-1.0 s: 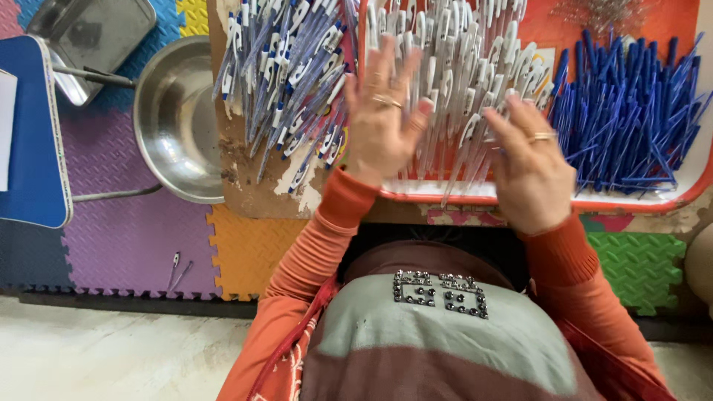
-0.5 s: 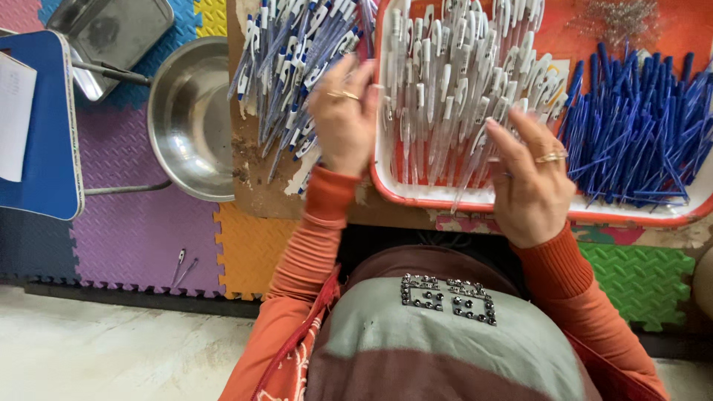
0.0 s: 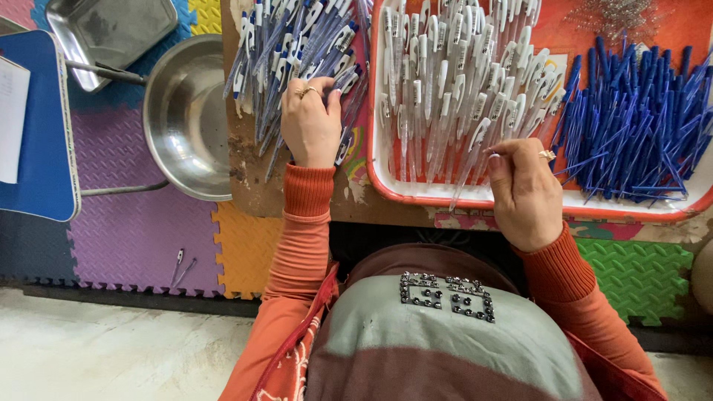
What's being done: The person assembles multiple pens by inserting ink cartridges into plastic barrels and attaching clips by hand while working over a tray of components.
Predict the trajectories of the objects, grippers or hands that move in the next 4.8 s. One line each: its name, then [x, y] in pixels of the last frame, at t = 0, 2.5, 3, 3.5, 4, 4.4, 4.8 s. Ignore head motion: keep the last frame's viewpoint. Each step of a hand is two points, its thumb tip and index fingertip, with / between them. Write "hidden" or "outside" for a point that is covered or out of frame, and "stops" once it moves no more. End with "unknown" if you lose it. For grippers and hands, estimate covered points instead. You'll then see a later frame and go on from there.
orange tray of pen parts: [546, 95] [301, 23] [110, 32] outside outside outside outside
thin blue refill used as a pick: hidden hidden hidden [400, 98] [413, 98] [431, 108] [428, 107]
left hand: [338, 95]/[331, 86] [350, 139]/[324, 92] [173, 120]/[157, 123] [28, 123]/[18, 110] [2, 140]/[9, 137] outside [37, 107]/[30, 104]

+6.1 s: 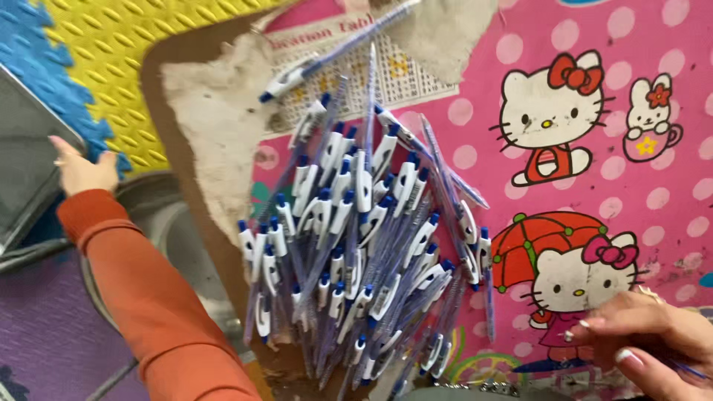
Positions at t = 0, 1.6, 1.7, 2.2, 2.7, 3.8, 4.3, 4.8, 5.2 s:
rectangular steel tray: [20, 162] outside outside outside [653, 219] outside [684, 272] stops
clear pen with white clip: hidden hidden hidden hidden hidden hidden [584, 274] [564, 279] [587, 300]
blue pen plunger: hidden hidden hidden hidden hidden hidden [597, 245] [590, 250] [619, 260]
thin blue refill used as a pick: [687, 371] hidden hidden hidden hidden hidden hidden hidden [646, 314]
left hand: [114, 149]/[50, 137] outside outside outside [532, 389]/[518, 359] [461, 325]/[448, 294] [571, 310]/[576, 291] [551, 308]/[551, 285] [574, 322]/[586, 298]
right hand: [627, 359]/[590, 322] outside outside unknown

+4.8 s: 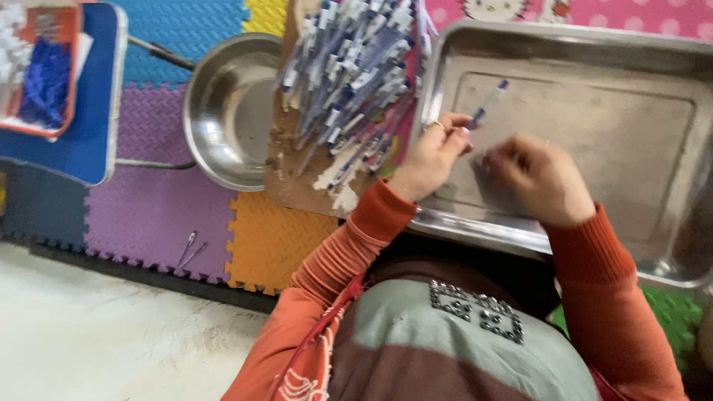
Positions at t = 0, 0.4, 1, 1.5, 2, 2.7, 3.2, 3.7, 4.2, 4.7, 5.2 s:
clear pen with white clip: [481, 111] [484, 113] [486, 116] [489, 117] [486, 119] [495, 130] [491, 130] [485, 120] [479, 122] [477, 122] [474, 82]
blue pen plunger: [502, 86] [513, 75] [520, 78] [526, 81] [508, 75] [574, 94] [551, 108] [549, 108] [548, 106] [576, 95] [583, 88]
thin blue refill used as a pick: hidden [514, 109] [501, 118] [502, 120] [545, 110] [620, 92] [574, 109] [560, 122] [557, 123] [589, 103] [598, 98]
left hand: [465, 132]/[473, 122] [472, 124]/[488, 118] [473, 124]/[492, 110] [479, 127]/[495, 109] [486, 131]/[490, 115] [490, 135]/[503, 133] [489, 138]/[502, 118] [491, 125]/[506, 115] [493, 127]/[505, 109] [480, 126]/[498, 110] [479, 106]/[477, 94]
right hand: [497, 158]/[497, 162] [516, 113]/[513, 107] [504, 122]/[501, 117] [508, 122]/[504, 118] [503, 122]/[499, 120] [604, 76]/[599, 91] [546, 99]/[533, 101] [535, 103]/[533, 100] [534, 102]/[535, 105] [555, 97]/[558, 93] [568, 95]/[570, 90]

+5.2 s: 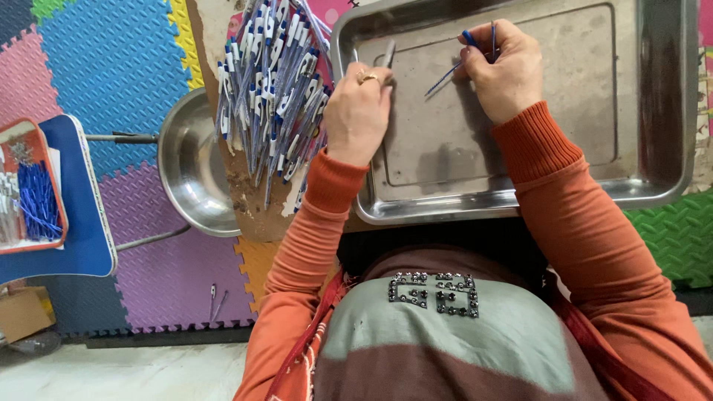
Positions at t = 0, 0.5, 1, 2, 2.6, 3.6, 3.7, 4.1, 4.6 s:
clear pen with white clip: hidden hidden hidden hidden hidden [297, 96] [330, 88] [348, 56] [415, 70]
blue pen plunger: [469, 41] [470, 39] [445, 60] hidden [394, 62] [402, 62] stops
blue pen plunger: hidden hidden hidden hidden hidden hidden [388, 102] [385, 5] [444, 20]
blue ink refill: [448, 76] [448, 81] [446, 82] [438, 48] [408, 84] stops
thin blue refill used as a pick: [494, 42] [495, 43] [469, 59] outside [455, 41] [464, 49] [464, 50] [460, 51] [452, 53]
left hand: [391, 90]/[386, 79] [422, 107]/[410, 116] [416, 99]/[416, 94] [430, 79]/[434, 73] [256, 131]/[257, 125] [292, 82]/[235, 47] [315, 80]/[265, 42] [327, 78]/[323, 86] [395, 96]/[388, 90]
right hand: [466, 50]/[465, 44] [468, 53]/[460, 47] [461, 67]/[448, 46] [573, 25]/[573, 25] [421, 59]/[459, 61] [463, 61]/[458, 32] [454, 62]/[458, 36] [416, 67]/[424, 57] [425, 50]/[430, 64]

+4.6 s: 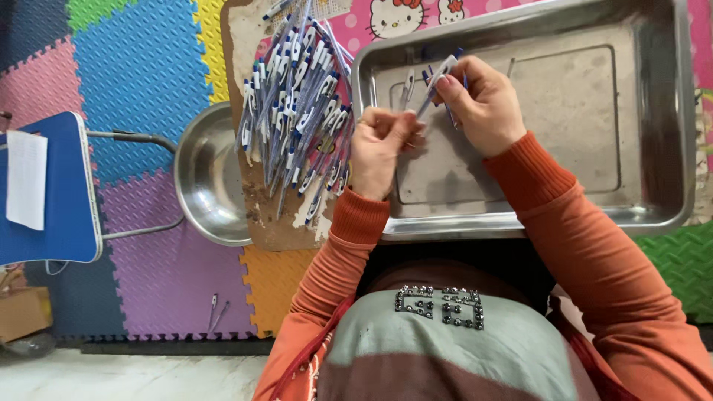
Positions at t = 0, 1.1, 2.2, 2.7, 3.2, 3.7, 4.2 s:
clear pen with white clip: [430, 95] [420, 104] [426, 108] [424, 100] [438, 113] [434, 109] [421, 103]
blue pen plunger: [458, 52] [430, 63] [444, 70] [433, 60] [466, 79] [483, 93] [486, 86]
thin blue refill used as a pick: [465, 81] hidden hidden hidden [501, 65] [496, 77] [494, 93]
left hand: [410, 118]/[404, 111] [422, 124]/[418, 111] [424, 126]/[420, 110] [421, 121]/[417, 109] [425, 124]/[436, 120] [425, 121]/[428, 106] [418, 106]/[415, 97]
right hand: [440, 78]/[443, 90] [436, 102]/[430, 101] [439, 105]/[437, 107] [439, 105]/[433, 104] [478, 60]/[479, 70] [477, 65]/[465, 71] [462, 87]/[460, 81]

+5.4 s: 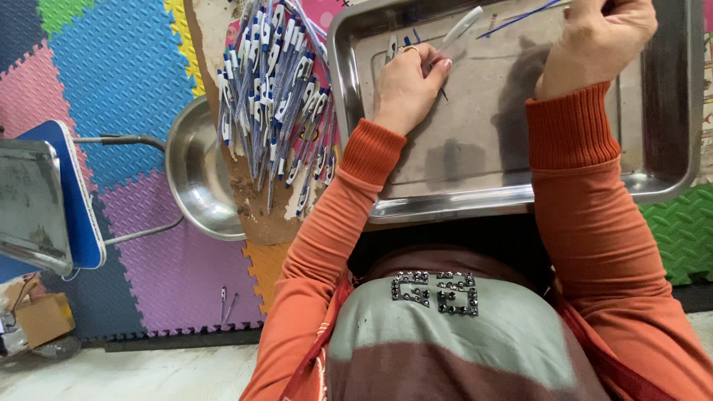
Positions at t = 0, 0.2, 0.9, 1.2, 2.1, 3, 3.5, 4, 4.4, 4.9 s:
clear pen with white clip: [448, 41] [449, 29] [366, 74] [346, 73] [353, 74] stops
clear pen with white clip: hidden hidden hidden hidden [347, 83] [391, 87] [397, 91] [394, 92] [402, 91] [405, 91]
blue pen plunger: hidden hidden [442, 71] [428, 76] hidden hidden hidden hidden [424, 91] [424, 91]
blue pen plunger: hidden hidden hidden hidden [351, 40] [399, 46] [407, 48] [387, 42] [428, 53] [463, 62]
blue ink refill: [519, 19] [508, 42] [418, 122] stops
thin blue refill used as a pick: hidden hidden [471, 45] [453, 54] [401, 79] hidden hidden hidden [462, 51] [498, 27]
left hand: [447, 61]/[443, 70] [451, 41]/[453, 38] [384, 89]/[371, 78] [387, 96]/[374, 66] [343, 93]/[341, 77] [385, 96]/[390, 80] [394, 100]/[393, 79] [396, 100]/[394, 85] [397, 99]/[409, 87] [400, 99]/[410, 84]
right hand: outside/[592, 20] outside/[581, 26] [451, 65]/[459, 49] [425, 85]/[427, 58] [409, 85]/[402, 81] [405, 90]/[402, 89] [410, 89]/[406, 91] [406, 85]/[404, 84] [422, 55]/[431, 62] [465, 31]/[458, 29]

